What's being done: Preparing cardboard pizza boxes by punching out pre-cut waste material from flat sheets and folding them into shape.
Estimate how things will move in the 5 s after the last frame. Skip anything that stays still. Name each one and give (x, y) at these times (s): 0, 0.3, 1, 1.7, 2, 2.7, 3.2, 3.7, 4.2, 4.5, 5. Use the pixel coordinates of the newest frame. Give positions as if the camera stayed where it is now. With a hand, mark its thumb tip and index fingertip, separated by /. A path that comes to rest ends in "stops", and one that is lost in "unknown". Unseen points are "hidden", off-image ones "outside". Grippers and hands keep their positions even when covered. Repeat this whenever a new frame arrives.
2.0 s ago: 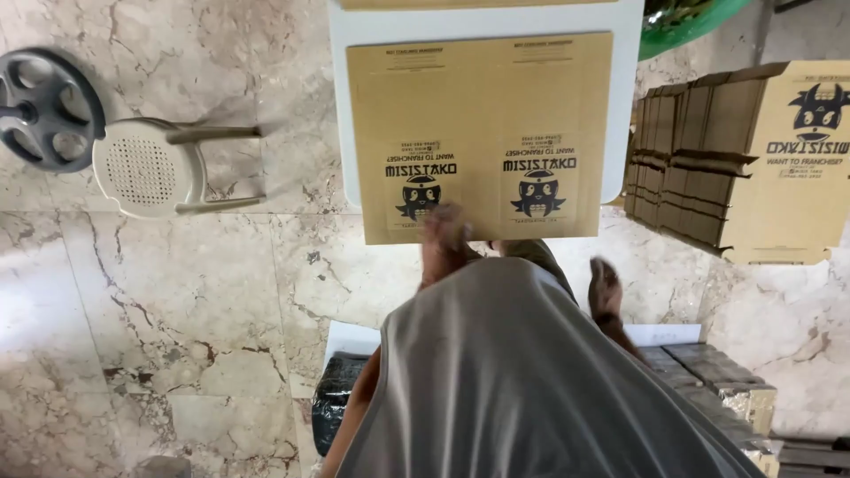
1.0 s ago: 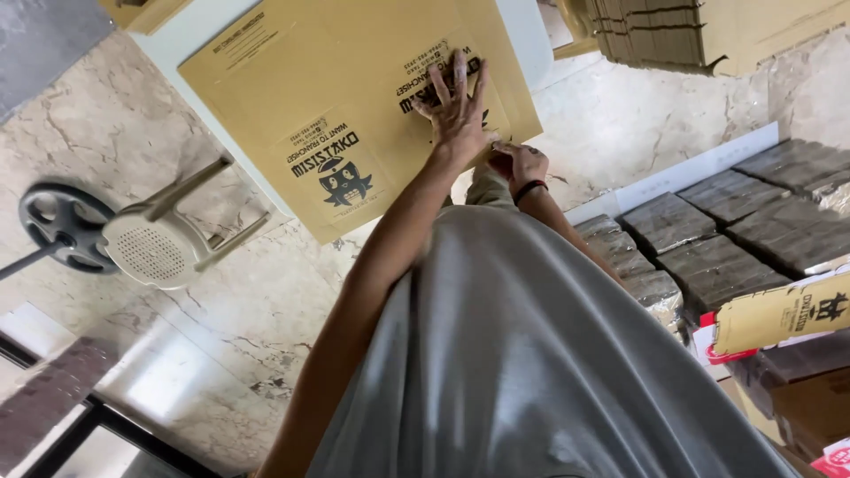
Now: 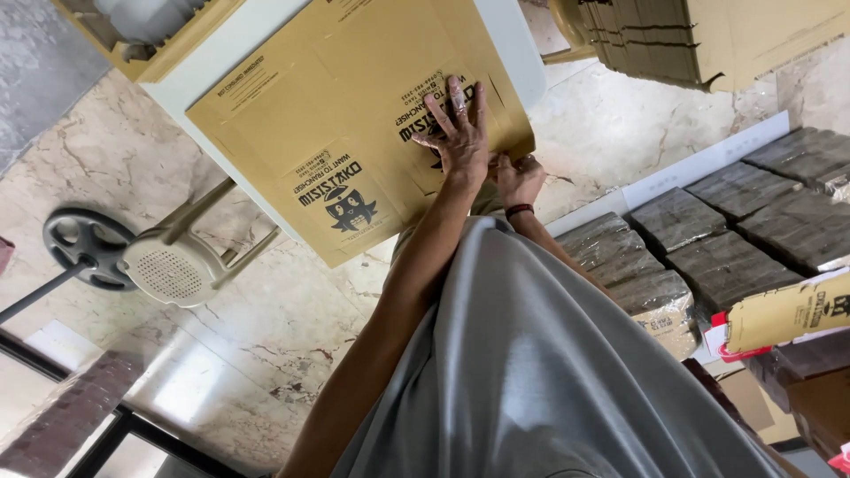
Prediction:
printed die-cut cardboard sheet: (359, 109) (366, 112) (362, 117) (356, 115) (363, 111) (352, 95) (351, 102) (355, 111) (355, 118) (354, 127) (359, 137)
left hand: (478, 148)/(476, 85) (477, 146)/(482, 83) (446, 97)/(460, 22) (487, 21)/outside (485, 50)/outside (446, 71)/(417, 2) (434, 69)/(414, 3) (462, 86)/(454, 13) (434, 96)/(449, 33) (393, 172)/(359, 125) (390, 216)/(357, 155)
right hand: (504, 157)/(500, 162) (503, 158)/(502, 162) (473, 96)/(498, 131) (476, 63)/(488, 93) (490, 43)/(491, 76) (475, 35)/(481, 68) (468, 6)/(479, 37) (446, 8)/(484, 29) (555, 54)/(558, 53) (459, 223)/(461, 211) (390, 225)/(403, 230)

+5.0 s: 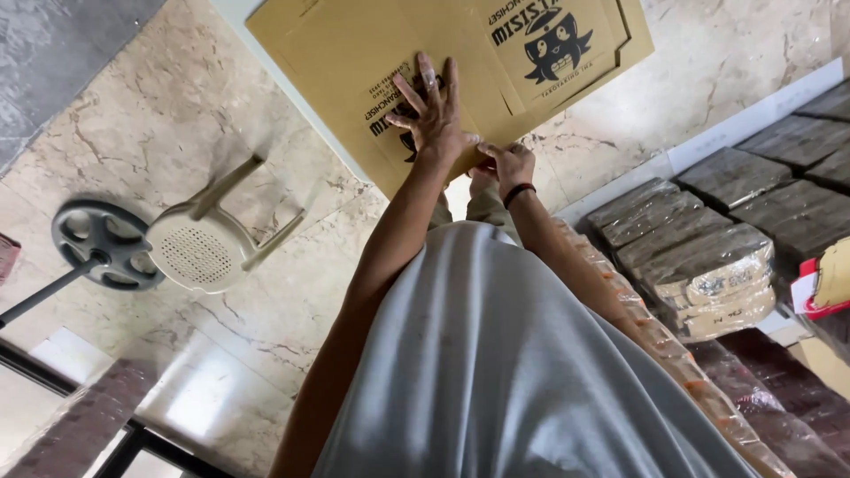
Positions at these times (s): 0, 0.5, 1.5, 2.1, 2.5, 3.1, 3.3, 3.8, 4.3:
printed die-cut cardboard sheet: (449, 33) (454, 30) (442, 11) outside outside (401, 9) (411, 5) outside outside
left hand: (474, 139)/(445, 57) (458, 138)/(450, 63) (372, 161)/(395, 170) (355, 116)/(398, 140) (346, 123)/(378, 127) (331, 112)/(361, 120) (347, 109)/(371, 120) (329, 100)/(357, 116) (293, 106)/(321, 127)
right hand: (478, 145)/(494, 150) (471, 153)/(468, 159) (413, 210)/(437, 214) (389, 129)/(415, 137) (361, 100)/(394, 108) (285, 120)/(353, 116) (290, 122)/(355, 114) (325, 102)/(372, 100) (317, 100)/(357, 115)

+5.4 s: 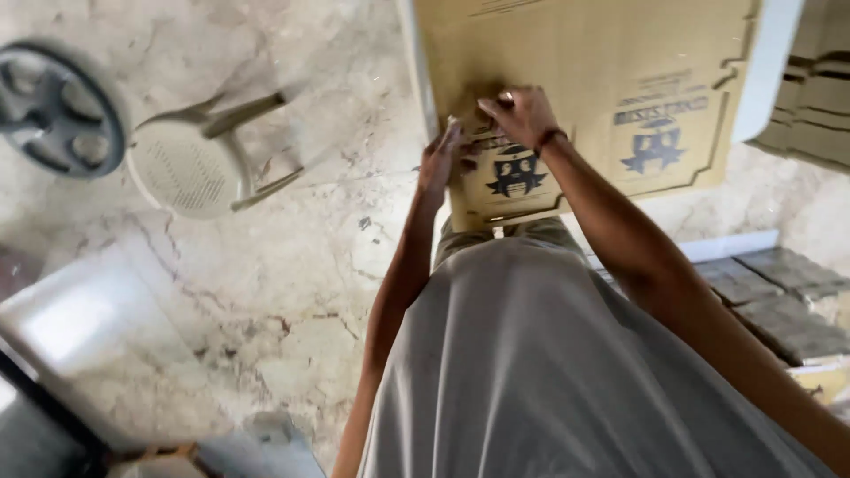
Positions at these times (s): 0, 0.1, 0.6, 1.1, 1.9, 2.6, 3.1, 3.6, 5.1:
printed die-cut cardboard sheet: (582, 77) (577, 84) (605, 94) (606, 91) (589, 87) (595, 85) (598, 78) (594, 77) (602, 79)
left hand: (458, 125)/(460, 119) (464, 136)/(471, 139) (493, 206)/(505, 200) (477, 212)/(462, 205) (532, 137)/(558, 99) (534, 106)/(543, 35) (527, 103)/(541, 32) (521, 96)/(544, 25) (628, 90)/(629, 100)
right hand: (478, 101)/(496, 100) (552, 115)/(556, 127) (614, 153)/(630, 189) (603, 153)/(615, 170) (600, 120)/(580, 144) (585, 121)/(576, 148) (607, 104)/(595, 137) (613, 105)/(598, 140) (619, 72)/(647, 98)

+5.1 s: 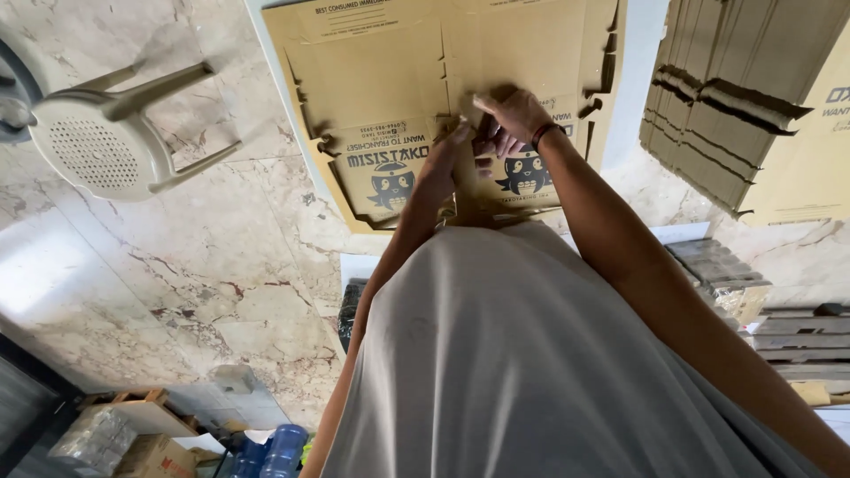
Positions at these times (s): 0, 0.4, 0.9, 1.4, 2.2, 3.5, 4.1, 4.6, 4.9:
printed die-cut cardboard sheet: (453, 106) (451, 102) (453, 104) (458, 100) (457, 100) (462, 104) (458, 112) (455, 134) (457, 140)
left hand: (466, 125)/(481, 129) (448, 121)/(456, 134) (453, 110)/(470, 130) (455, 112)/(479, 125) (484, 119)/(484, 136) (457, 121)/(482, 128) (351, 177)/(320, 163) (390, 255)/(387, 244) (392, 242)/(388, 223)
right hand: (475, 97)/(501, 127) (465, 101)/(485, 116) (477, 101)/(477, 100) (455, 111)/(476, 118) (477, 111)/(478, 103) (459, 95)/(456, 83) (519, 212)/(512, 208) (483, 219)/(492, 213) (504, 210)/(505, 206)

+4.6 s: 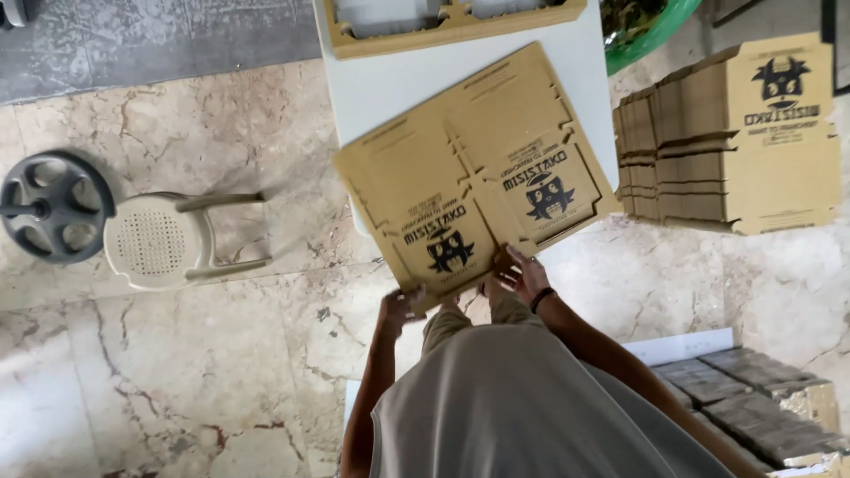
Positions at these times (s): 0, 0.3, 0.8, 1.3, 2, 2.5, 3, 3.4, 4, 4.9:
printed die-cut cardboard sheet: (475, 177) (476, 191) (488, 222) (492, 188) (513, 182) (474, 151) (459, 143) (457, 139) (465, 136) (463, 135)
left hand: (422, 289)/(418, 287) (423, 282)/(417, 275) (492, 305)/(490, 301) (594, 243)/(607, 245) (512, 272)/(507, 264) (500, 233)/(496, 234) (572, 194)/(545, 146) (578, 200)/(554, 138) (556, 198)/(551, 139) (545, 198)/(553, 147)
right hand: (506, 246)/(512, 252) (522, 253)/(522, 256) (538, 231)/(540, 225) (610, 224)/(593, 229) (611, 126)/(614, 131) (582, 216)/(577, 219) (575, 208)/(571, 210) (573, 211)/(581, 226) (571, 213)/(584, 228) (572, 208)/(579, 210)

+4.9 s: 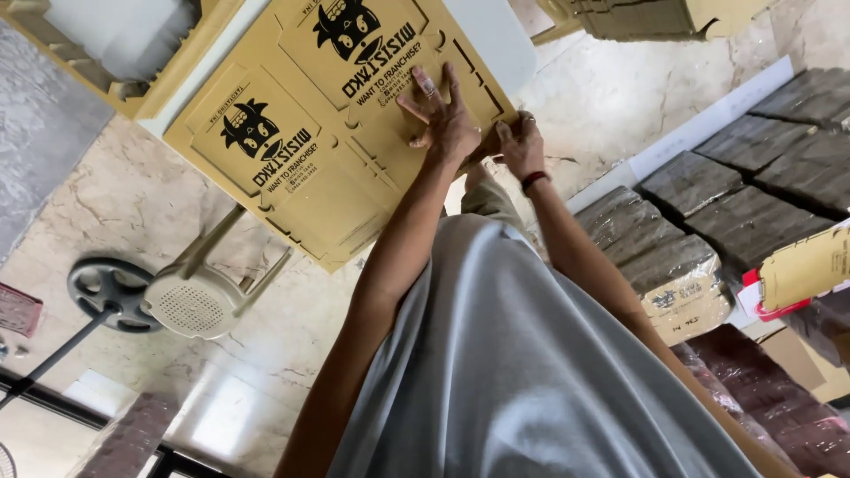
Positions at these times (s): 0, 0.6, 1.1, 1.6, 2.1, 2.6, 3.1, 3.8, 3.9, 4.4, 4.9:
printed die-cut cardboard sheet: (336, 118) (339, 123) (341, 118) (339, 117) (345, 117) (350, 125) (344, 133) (344, 133) (345, 131) (349, 139) (351, 148)
left hand: (465, 131)/(442, 65) (467, 135)/(440, 70) (491, 128)/(445, 68) (471, 137)/(439, 69) (472, 148)/(441, 75) (396, 164)/(448, 125) (399, 169)/(445, 151) (391, 168)/(443, 147) (379, 159)/(440, 150) (384, 163)/(441, 155) (395, 179)/(443, 157)
right hand: (500, 124)/(513, 112) (491, 119)/(515, 144) (508, 108)/(508, 140) (487, 133)/(511, 158) (488, 143)/(495, 164) (426, 183)/(433, 201) (422, 187)/(423, 203) (393, 214)/(396, 220) (392, 209)/(435, 189) (399, 204)/(400, 220) (406, 199)/(397, 208)

